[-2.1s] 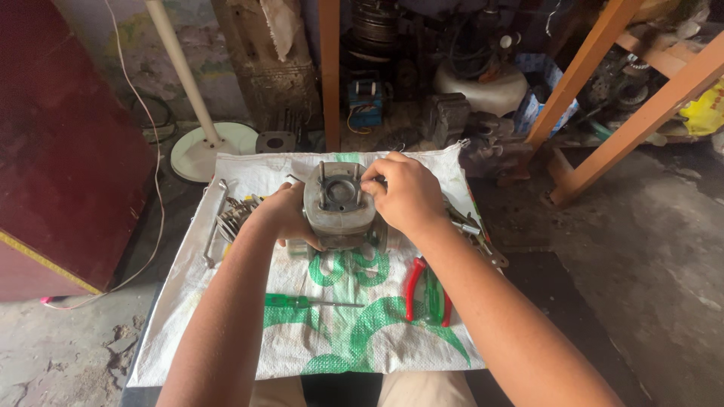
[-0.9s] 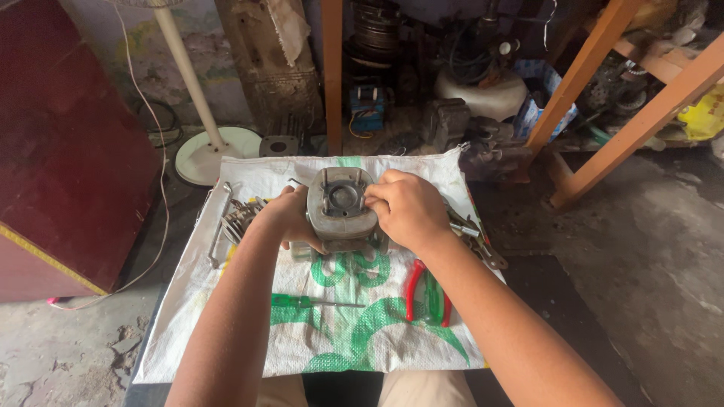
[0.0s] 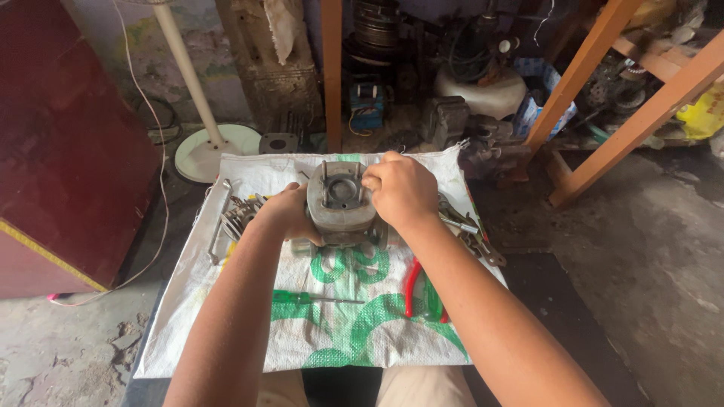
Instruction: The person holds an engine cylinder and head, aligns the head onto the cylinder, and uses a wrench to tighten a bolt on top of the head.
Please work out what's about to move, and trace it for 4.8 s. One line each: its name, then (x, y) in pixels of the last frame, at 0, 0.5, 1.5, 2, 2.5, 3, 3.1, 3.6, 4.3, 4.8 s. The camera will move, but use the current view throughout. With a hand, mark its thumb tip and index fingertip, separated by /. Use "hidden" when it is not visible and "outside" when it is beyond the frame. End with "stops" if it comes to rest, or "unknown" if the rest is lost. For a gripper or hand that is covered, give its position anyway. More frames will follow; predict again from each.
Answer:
right hand: (365, 178)/(366, 181) (366, 186)/(367, 184) (366, 177)/(372, 180) (367, 188)/(370, 186) (368, 184)/(371, 182) (367, 183)/(370, 180) (368, 191)/(371, 186) (368, 188)/(371, 185) (374, 200)/(372, 197) (370, 176)/(370, 173)

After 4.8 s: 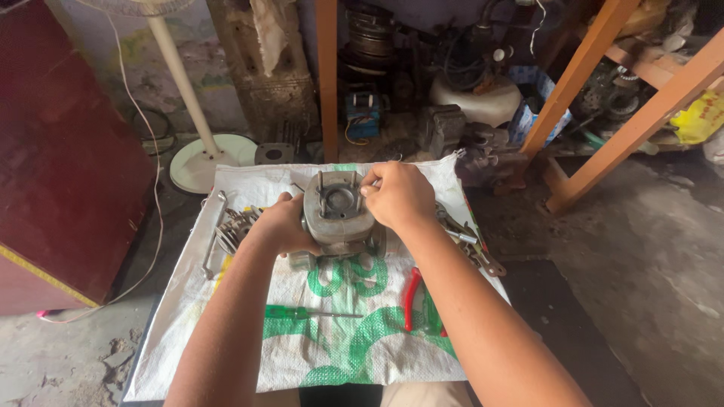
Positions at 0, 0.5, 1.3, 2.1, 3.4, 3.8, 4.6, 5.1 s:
left hand: (317, 256)/(310, 203) (317, 259)/(308, 208) (317, 259)/(309, 210) (319, 261)/(311, 210) (317, 259)/(313, 208) (317, 261)/(313, 211) (314, 264)/(304, 206) (340, 227)/(308, 146)
right hand: (366, 191)/(367, 188) (368, 214)/(367, 207) (365, 195)/(366, 189) (365, 195)/(367, 189) (365, 200)/(366, 196) (365, 211)/(365, 204) (363, 189)/(367, 182) (366, 187)/(369, 181)

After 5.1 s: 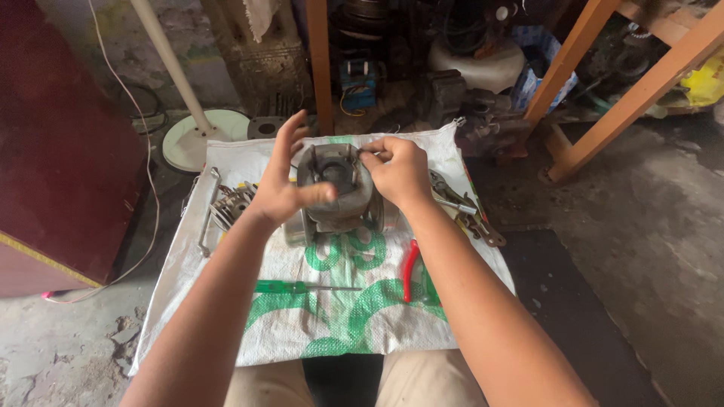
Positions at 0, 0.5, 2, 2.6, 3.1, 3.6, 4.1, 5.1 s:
left hand: (337, 197)/(300, 113) (327, 170)/(340, 153) (329, 171)/(344, 153) (329, 170)/(344, 153) (330, 173)/(345, 156) (330, 172)/(345, 155) (328, 169)/(345, 153) (332, 164)/(340, 151)
right hand: (363, 155)/(366, 149) (367, 157)/(363, 156) (372, 180)/(369, 176) (373, 166)/(365, 166) (373, 168)/(365, 167) (376, 171)/(367, 169) (378, 171)/(369, 173) (375, 177)/(367, 174)

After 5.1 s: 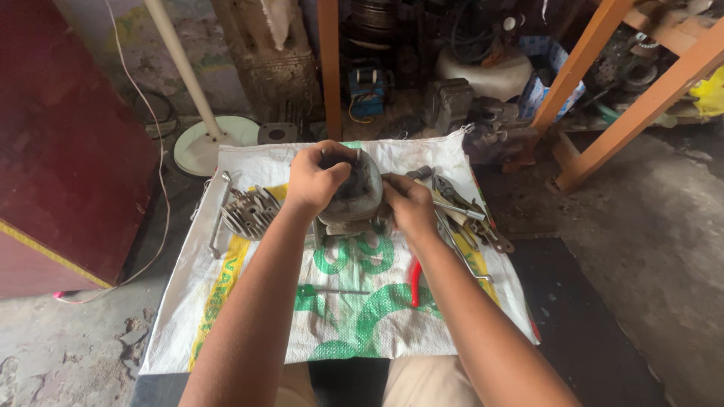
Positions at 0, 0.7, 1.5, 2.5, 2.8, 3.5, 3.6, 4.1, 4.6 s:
left hand: (342, 169)/(351, 157) (346, 162)/(350, 154) (343, 157)/(350, 152) (348, 181)/(341, 160) (343, 180)/(329, 172) (342, 182)/(332, 172) (340, 181)/(332, 171) (341, 187)/(333, 175) (340, 195)/(330, 181)
right hand: (384, 183)/(376, 180) (384, 211)/(386, 204) (383, 229)/(381, 193) (370, 206)/(379, 180) (380, 206)/(377, 184) (378, 223)/(377, 186) (377, 225)/(377, 194) (372, 220)/(371, 193) (368, 213)/(368, 192)

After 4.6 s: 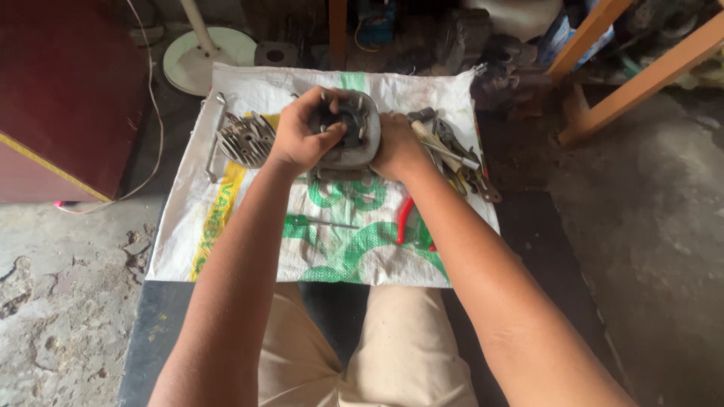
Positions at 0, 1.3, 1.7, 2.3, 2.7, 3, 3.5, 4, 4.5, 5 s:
grey metal engine cylinder assembly: (346, 138) (352, 129) (357, 118) (357, 119) (359, 119) (357, 120) (357, 121) (356, 116) (360, 124) (358, 129)
left hand: (341, 129)/(331, 113) (347, 112)/(343, 97) (354, 89)/(349, 78) (352, 88)/(348, 78) (353, 88)/(346, 80) (352, 89)/(350, 76) (350, 85)/(351, 73) (347, 86)/(346, 74) (346, 88)/(345, 77) (352, 106)/(348, 92)
right hand: (367, 151)/(370, 129) (385, 162)/(383, 139) (381, 165)/(384, 134) (383, 156)/(388, 129) (384, 171)/(388, 142) (386, 162)/(390, 125) (382, 134)/(380, 126) (387, 124)/(384, 107) (434, 129)/(419, 131) (427, 113)/(422, 121)

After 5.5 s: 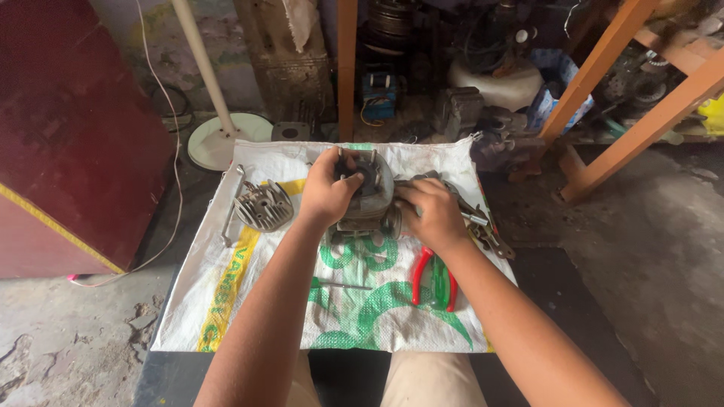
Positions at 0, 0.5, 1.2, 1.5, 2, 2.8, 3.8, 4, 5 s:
left hand: (359, 176)/(350, 166) (359, 176)/(349, 167) (361, 176)/(350, 169) (362, 176)/(352, 167) (361, 178)/(351, 168) (361, 180)/(351, 169) (325, 218)/(304, 187) (327, 217)/(306, 186) (312, 198)/(309, 181)
right hand: (400, 203)/(397, 190) (415, 195)/(408, 187) (407, 185)/(402, 179) (415, 204)/(409, 196) (399, 209)/(398, 194) (382, 191)/(389, 181) (406, 174)/(404, 169) (424, 181)/(414, 181) (424, 184)/(415, 185)

